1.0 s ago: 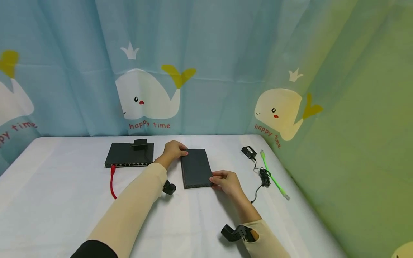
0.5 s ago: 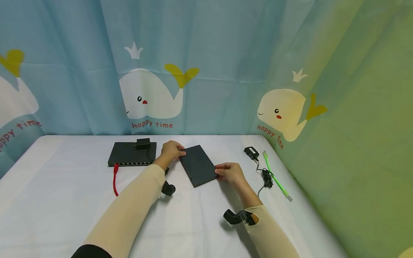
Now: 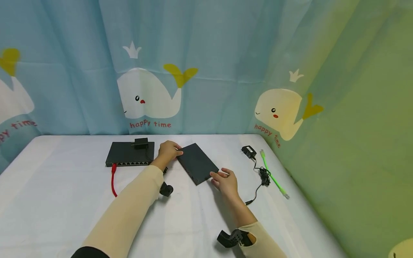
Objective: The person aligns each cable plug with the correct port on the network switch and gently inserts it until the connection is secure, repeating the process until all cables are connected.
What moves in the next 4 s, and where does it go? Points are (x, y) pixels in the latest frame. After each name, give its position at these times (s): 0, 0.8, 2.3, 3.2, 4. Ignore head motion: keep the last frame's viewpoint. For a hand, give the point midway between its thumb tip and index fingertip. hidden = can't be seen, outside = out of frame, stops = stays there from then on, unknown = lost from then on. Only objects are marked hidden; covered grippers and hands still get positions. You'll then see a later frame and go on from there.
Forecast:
right hand: (224, 170) (216, 173) (222, 159) (221, 156) (236, 177)

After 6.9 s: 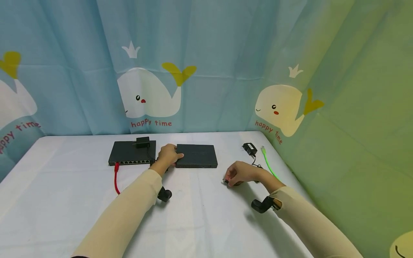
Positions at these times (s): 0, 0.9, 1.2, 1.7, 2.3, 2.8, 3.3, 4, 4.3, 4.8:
black power adapter with cable: (257, 165) (249, 166) (247, 166) (246, 166) stops
right hand: (236, 184) (223, 177) (221, 175) (220, 172) (219, 170) (221, 171) (221, 168) stops

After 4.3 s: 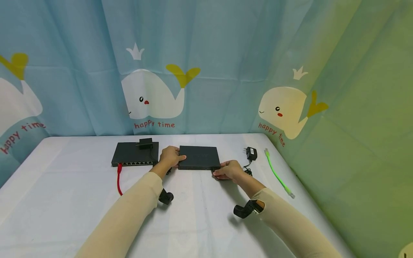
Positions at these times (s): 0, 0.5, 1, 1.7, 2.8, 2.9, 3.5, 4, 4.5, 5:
black power adapter with cable: (248, 171) (248, 171) (246, 175) (246, 174) (245, 176) (245, 176) (243, 177) (243, 177) (252, 180) (252, 180)
right hand: (224, 170) (225, 169) (244, 151) (264, 153) (253, 155) (252, 155) (243, 156) (242, 155) (230, 159) (226, 162)

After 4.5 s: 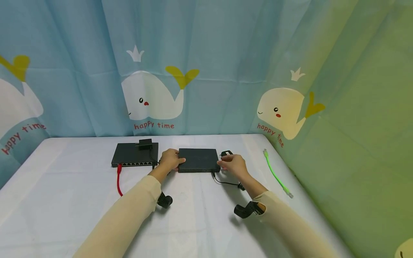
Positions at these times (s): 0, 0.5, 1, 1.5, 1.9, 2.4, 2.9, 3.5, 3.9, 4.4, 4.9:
left hand: (189, 156) (189, 157) (189, 151) (195, 152) (194, 155) (194, 161) (193, 161) stops
right hand: (228, 160) (225, 163) (226, 162) (225, 162) (225, 161) (224, 159) (225, 161) (214, 171) (213, 171) (214, 169) (215, 165)

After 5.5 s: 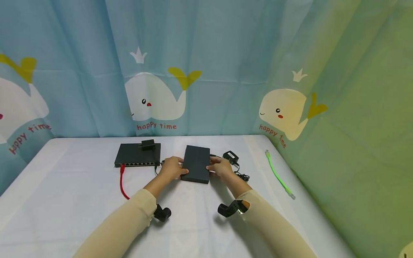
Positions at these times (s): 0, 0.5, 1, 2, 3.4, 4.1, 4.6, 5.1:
left hand: (194, 166) (194, 166) (193, 158) (195, 150) (190, 151) (191, 151) (195, 147) (196, 148)
right hand: (215, 163) (215, 170) (217, 169) (217, 173) (223, 168) (218, 172) stops

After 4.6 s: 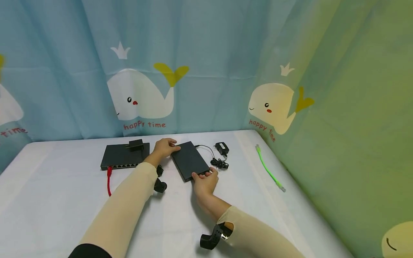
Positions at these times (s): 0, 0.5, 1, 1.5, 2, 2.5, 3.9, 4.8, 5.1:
left hand: (185, 145) (186, 146) (183, 148) (183, 149) (182, 152) stops
right hand: (209, 170) (209, 170) (212, 168) (214, 166) (215, 164) (216, 161) (216, 154) stops

